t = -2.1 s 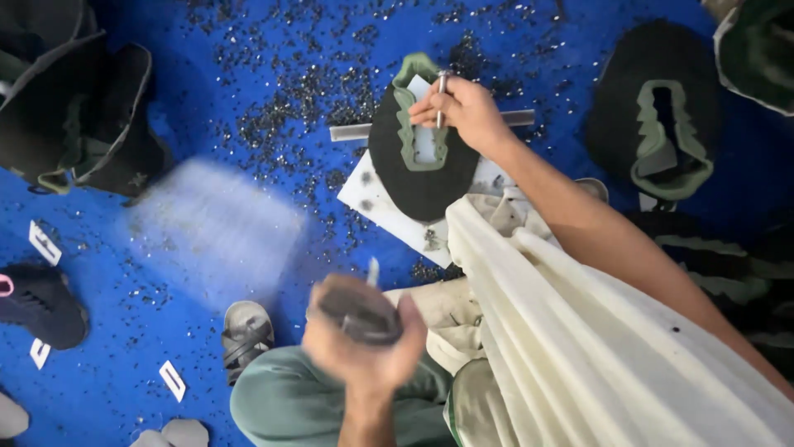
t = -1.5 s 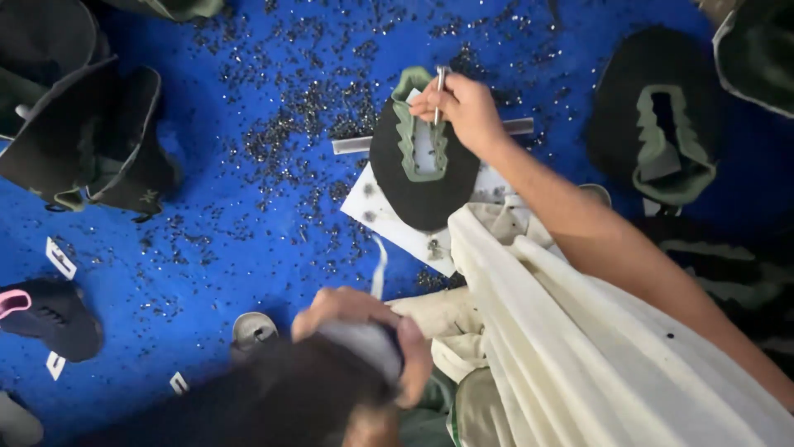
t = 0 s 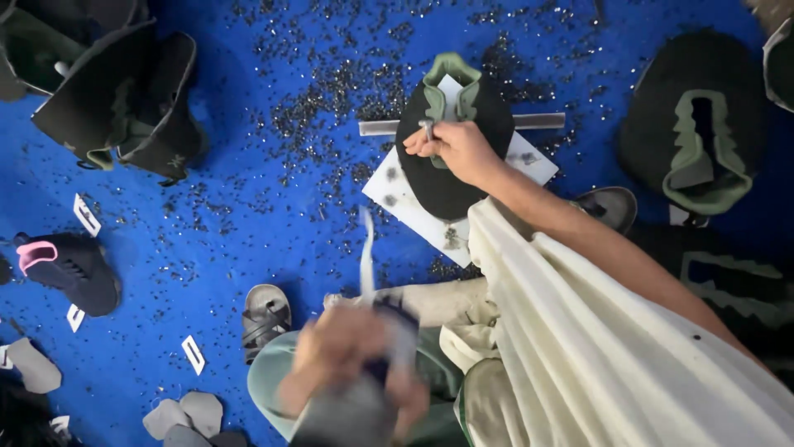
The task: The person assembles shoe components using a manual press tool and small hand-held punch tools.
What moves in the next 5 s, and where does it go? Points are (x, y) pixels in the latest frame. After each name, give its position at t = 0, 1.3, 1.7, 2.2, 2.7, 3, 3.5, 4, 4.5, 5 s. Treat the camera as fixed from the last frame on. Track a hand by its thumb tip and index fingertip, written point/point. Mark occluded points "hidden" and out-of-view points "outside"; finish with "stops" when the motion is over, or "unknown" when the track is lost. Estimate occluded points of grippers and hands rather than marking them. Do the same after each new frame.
small metal hole punch: (428, 129) (436, 114) (432, 107) (440, 71) (547, 59) (523, 91) (694, 111) (485, 160) (485, 171) (485, 180)
flat metal striking bar with wrapped handle: (347, 410) (409, 209) (350, 347) (337, 398) (399, 295) (414, 308) stops
black shoe upper with green trim: (453, 143) (453, 143) (453, 143) (453, 143) (453, 143) (458, 124) outside hidden hidden hidden
black shoe upper with green trim: (697, 122) (697, 122) (697, 122) (697, 122) (697, 122) (697, 122) (726, 106) (444, 194) (461, 56) (445, 149)
left hand: (408, 365)/(356, 350) (431, 250)/(408, 238) (421, 245)/(389, 242) (404, 329)/(340, 326) (409, 348)/(373, 328) (394, 174)/(367, 155) (281, 84)/(204, 50) (434, 170)/(319, 106) (418, 66)/(411, 52) (420, 226)/(445, 187)
right hand: (424, 143)/(420, 146) (426, 120)/(418, 113) (431, 108)/(421, 107) (434, 78)/(427, 82) (551, 47)/(529, 45) (519, 93)/(510, 72) (667, 118)/(709, 91) (491, 190)/(470, 178) (485, 62)/(481, 17) (498, 186)/(472, 161)

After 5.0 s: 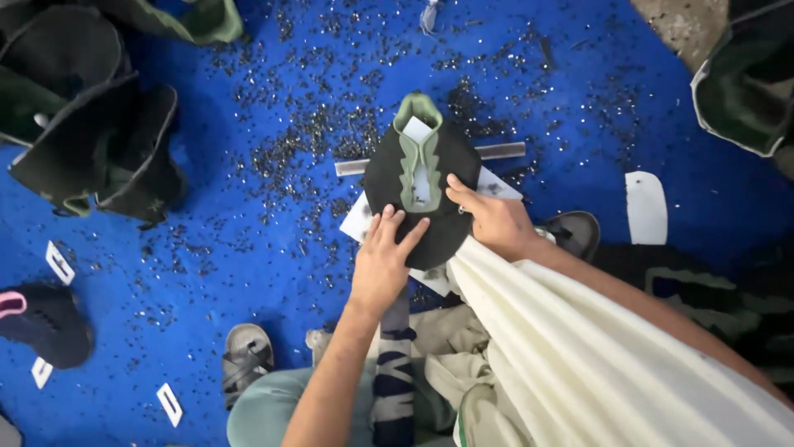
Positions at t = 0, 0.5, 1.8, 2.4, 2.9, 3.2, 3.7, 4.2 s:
small metal hole punch: (463, 209) (445, 165) (436, 170) (433, 149) (437, 135) (435, 133) (432, 129) (403, 174)
flat metal striking bar with wrapped handle: (395, 341) (403, 333) (276, 427) (277, 419) (350, 291) (413, 231) (357, 390) (329, 328)
left hand: (403, 257)/(425, 217) (422, 359)/(392, 321) (420, 386)/(384, 389) (420, 354)/(380, 347) (415, 327)/(370, 310) (428, 282)/(401, 269) (412, 306)/(386, 300) (403, 351)/(362, 349)
right hand: (476, 213)/(449, 191) (438, 178)/(428, 171) (432, 170)/(426, 170) (427, 147)/(422, 152) (430, 126)/(425, 132) (427, 170)/(416, 162) (426, 139)/(415, 131) (403, 177)/(399, 181)

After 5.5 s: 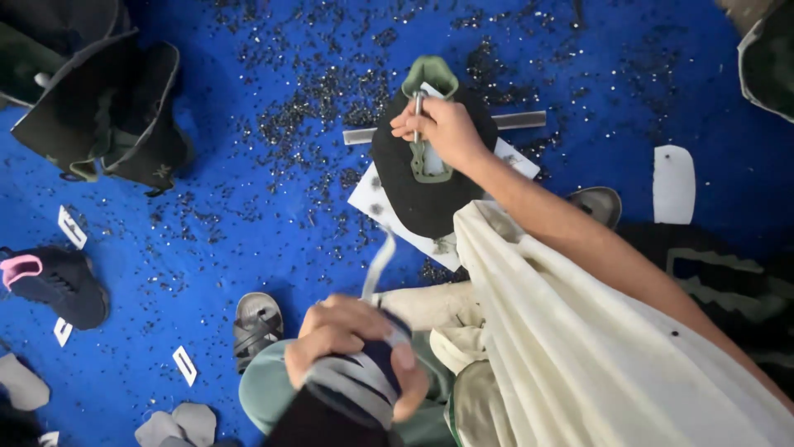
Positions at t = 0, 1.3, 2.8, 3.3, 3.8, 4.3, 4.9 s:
small metal hole punch: (417, 117) hidden (549, 100) (514, 112) (483, 122) (458, 131) (445, 149)
flat metal striking bar with wrapped handle: (335, 404) (406, 176) (396, 311) (396, 311) (396, 311) (403, 299) (359, 289)
black shoe upper with green trim: (769, 68) (769, 68) (489, 93) outside (420, 143) (429, 147) (429, 147)
left hand: (402, 336)/(349, 337) (422, 238)/(391, 215) (437, 127)/(331, 71) (380, 16)/outside (405, 218)/(430, 182) (417, 322)/(389, 282) (414, 358)/(358, 297)
right hand: (410, 117)/(405, 122) (412, 110)/(409, 103) (515, 120)/(537, 86) (450, 29)/(466, 9) (475, 198)/(447, 167) (447, 145)/(440, 141) (439, 156)/(425, 148)

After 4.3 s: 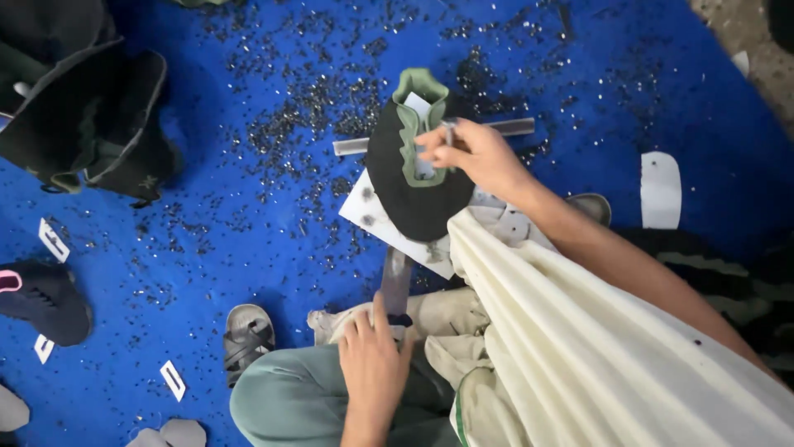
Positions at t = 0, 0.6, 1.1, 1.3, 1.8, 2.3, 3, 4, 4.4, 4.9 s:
small metal hole punch: (449, 134) (436, 152) (457, 104) (435, 123) (439, 108) (453, 96) (440, 77) (402, 151) (407, 128) (409, 119)
flat metal striking bar with wrapped handle: (396, 304) (352, 296) (389, 239) (309, 323) (378, 232) (402, 215) (327, 249) (344, 401) (318, 423) (289, 404)
left hand: (411, 328)/(383, 287) (411, 365)/(352, 304) (418, 287)/(394, 278) (405, 329)/(365, 319) (415, 277)/(391, 271) (426, 273)/(400, 259) (406, 283)/(341, 265) (405, 303)/(378, 291) (399, 336)/(345, 347) (404, 305)/(367, 307)
right hand: (438, 148)/(432, 144) (431, 160)/(416, 151) (444, 112)/(447, 128) (430, 129)/(423, 132) (432, 114)/(430, 118) (435, 105)/(429, 116) (434, 66)/(427, 77) (400, 159)/(389, 155) (398, 124)/(392, 134) (401, 110)/(393, 122)

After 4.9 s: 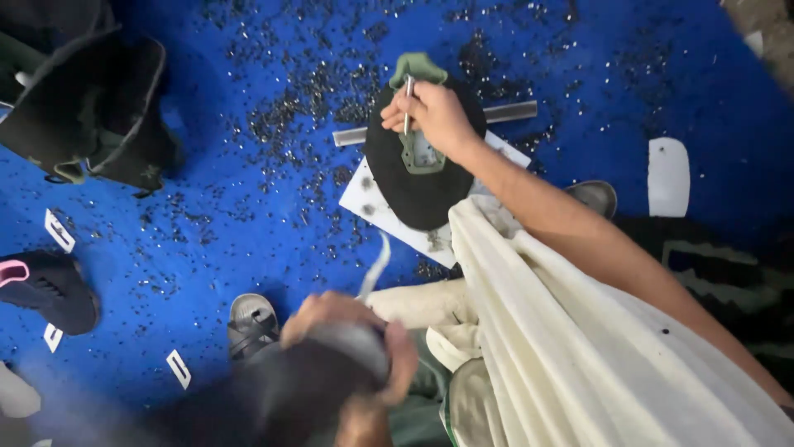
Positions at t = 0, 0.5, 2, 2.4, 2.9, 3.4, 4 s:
small metal hole punch: (408, 104) (410, 87) (482, 75) (529, 95) (412, 213) (364, 208) (376, 218)
flat metal striking bar with wrapped handle: (285, 391) (308, 269) (391, 321) (391, 321) (391, 321) hidden hidden
black shoe upper with green trim: (424, 147) (424, 147) (417, 125) (279, 57) hidden hidden hidden
left hand: (401, 294)/(362, 295) (396, 290)/(358, 295) (379, 128)/(358, 126) (236, 73)/(216, 48) (411, 227)/(407, 215) (377, 204)/(378, 205) (392, 223)/(386, 222)
right hand: (400, 95)/(392, 107) (404, 71)/(395, 84) (472, 78)/(466, 67) (514, 97)/(499, 94) (418, 217)/(389, 201) (656, 297)/(649, 265) (566, 304)/(577, 292)

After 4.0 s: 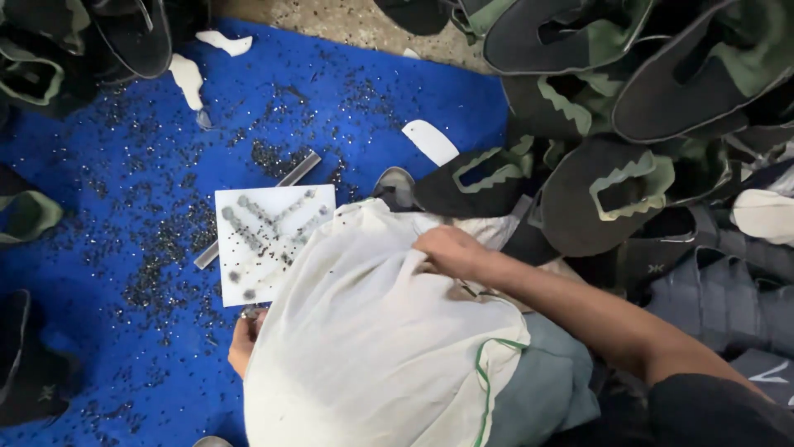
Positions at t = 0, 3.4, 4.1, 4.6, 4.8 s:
small metal hole punch: (251, 318) hidden (252, 297) (241, 314) hidden
bunch of black and green shoe uppers: (701, 72) (685, 108) (402, 55) outside outside
left hand: (264, 312)/(264, 317) (252, 346)/(252, 340) (264, 303)/(257, 294) (257, 309)/(262, 303) (247, 314)/(251, 307)
right hand: (420, 270)/(420, 258) (672, 167)/(710, 139) (426, 80)/(439, 58) (465, 81)/(458, 44) (759, 52)/(769, 45)

